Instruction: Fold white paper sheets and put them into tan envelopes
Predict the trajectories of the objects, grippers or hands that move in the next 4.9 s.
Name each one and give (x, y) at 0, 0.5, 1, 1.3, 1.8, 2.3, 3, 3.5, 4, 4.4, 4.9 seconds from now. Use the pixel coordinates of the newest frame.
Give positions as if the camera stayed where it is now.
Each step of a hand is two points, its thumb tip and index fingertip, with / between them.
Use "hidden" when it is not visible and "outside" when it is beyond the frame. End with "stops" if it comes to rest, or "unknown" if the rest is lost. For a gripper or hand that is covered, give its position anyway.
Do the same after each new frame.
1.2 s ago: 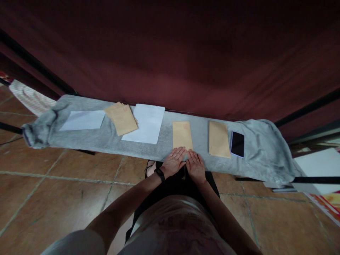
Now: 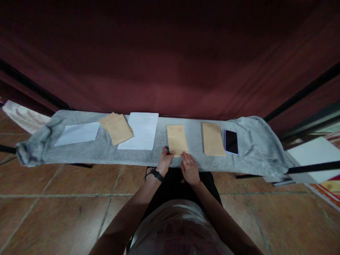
tan envelope: (177, 140) (186, 134) (179, 140) stops
left hand: (176, 153)/(173, 147) (178, 147)/(174, 143) (174, 155)/(171, 145) (171, 155)/(170, 147) (186, 141)/(184, 133) (187, 138)/(185, 130) (184, 154)/(187, 146) (184, 169)/(186, 156) (179, 173)/(182, 158) (175, 172)/(177, 159) (183, 147)/(181, 139)
right hand: (183, 164)/(181, 154) (187, 149)/(184, 151) (185, 157)/(182, 158) (183, 164)/(180, 156) (182, 164)/(180, 155) (182, 164)/(180, 155) (186, 161)/(182, 154) (184, 163)/(182, 153) stops

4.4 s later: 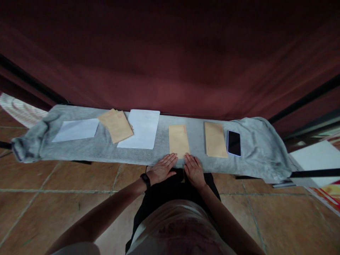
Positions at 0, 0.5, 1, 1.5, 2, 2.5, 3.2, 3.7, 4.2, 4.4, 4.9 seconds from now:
left hand: (176, 172)/(178, 160) (184, 147)/(183, 138) (188, 137)/(186, 130) (186, 152)/(188, 144) (183, 170)/(186, 160) (184, 170)/(189, 158) (183, 170)/(187, 159) (181, 172)/(186, 160) (172, 171)/(175, 160) (172, 169)/(174, 159) (171, 160)/(176, 156)
right hand: (185, 166)/(183, 157) (184, 166)/(182, 158) (184, 166)/(181, 157) (188, 164)/(184, 156) (182, 152)/(178, 146) (179, 136)/(180, 127) (181, 144)/(181, 137) (186, 164)/(185, 154) (188, 166)/(187, 156) (189, 166)/(187, 156) (191, 161)/(190, 154)

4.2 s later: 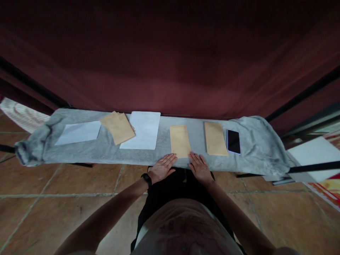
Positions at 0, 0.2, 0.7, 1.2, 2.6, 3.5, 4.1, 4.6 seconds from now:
tan envelope: (180, 141) (180, 141) (180, 141) (184, 139) (214, 137) stops
white paper sheet: (142, 130) (142, 130) (142, 130) (142, 130) (142, 130) (141, 130) (150, 133) (179, 145)
left hand: (174, 170)/(177, 159) (175, 169)/(176, 159) (173, 159)/(178, 156) (181, 159)/(184, 154) (179, 155)/(177, 155) (151, 148)/(152, 147) (164, 147)/(166, 147) (197, 168)/(198, 163)
right hand: (190, 165)/(188, 155) (190, 164)/(189, 155) (193, 159)/(191, 153) (191, 154)/(187, 157) (218, 150)/(221, 154) (217, 157)/(216, 158) (207, 156)/(207, 156) (194, 153)/(193, 155)

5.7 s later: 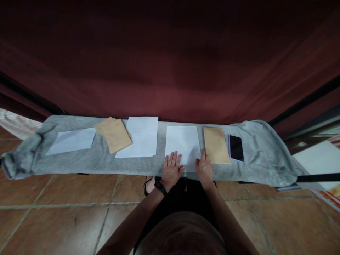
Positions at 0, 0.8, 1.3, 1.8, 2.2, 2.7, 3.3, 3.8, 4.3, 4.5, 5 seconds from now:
white paper sheet: (182, 148) (181, 147) (181, 148) (181, 148) (182, 147) (183, 149) (183, 150) (177, 156) (177, 149) stops
left hand: (183, 167)/(181, 156) (173, 156)/(168, 147) (179, 137)/(178, 130) (173, 134)/(169, 127) (178, 152)/(177, 143) (173, 173)/(172, 161) (169, 171)/(174, 165) (160, 164)/(161, 165) (162, 148)/(156, 143) (162, 156)/(157, 144) (163, 157)/(165, 147)
right hand: (198, 160)/(201, 151) (190, 156)/(195, 148) (182, 137)/(182, 131) (189, 134)/(193, 128) (185, 153)/(186, 144) (191, 169)/(194, 157) (192, 173)/(193, 162) (201, 169)/(199, 164) (194, 154)/(192, 156) (195, 155)/(194, 155) (195, 156)/(195, 151)

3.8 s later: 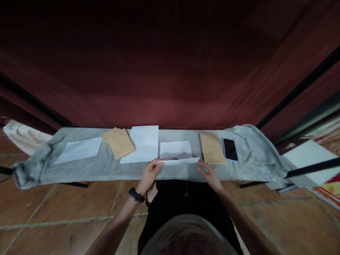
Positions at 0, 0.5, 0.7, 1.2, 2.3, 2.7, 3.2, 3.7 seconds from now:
left hand: (163, 164)/(163, 165) (163, 152)/(158, 148) (163, 159)/(159, 149) (164, 160)/(166, 151) (173, 155)/(171, 147) (174, 153)/(174, 146) (174, 158)/(169, 150) (175, 169)/(175, 158)
right hand: (199, 169)/(197, 164) (192, 156)/(191, 159) (193, 157)/(192, 158) (193, 158)/(193, 154) (184, 151)/(188, 145) (176, 152)/(177, 146) (184, 154)/(188, 146) (185, 163)/(185, 153)

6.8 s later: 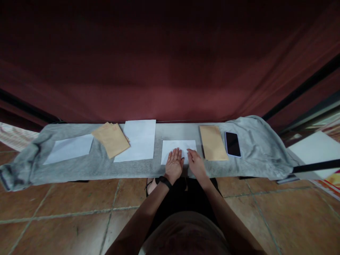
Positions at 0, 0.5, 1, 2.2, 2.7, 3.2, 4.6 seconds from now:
left hand: (182, 160)/(181, 151) (176, 151)/(175, 143) (171, 152)/(166, 144) (174, 152)/(175, 143) (175, 151)/(172, 143) (172, 158)/(168, 149) (185, 165)/(185, 154)
right hand: (189, 154)/(186, 150) (179, 150)/(181, 143) (184, 150)/(191, 142) (176, 151)/(177, 144) (181, 152)/(186, 144) (188, 159)/(192, 150) (192, 174)/(194, 162)

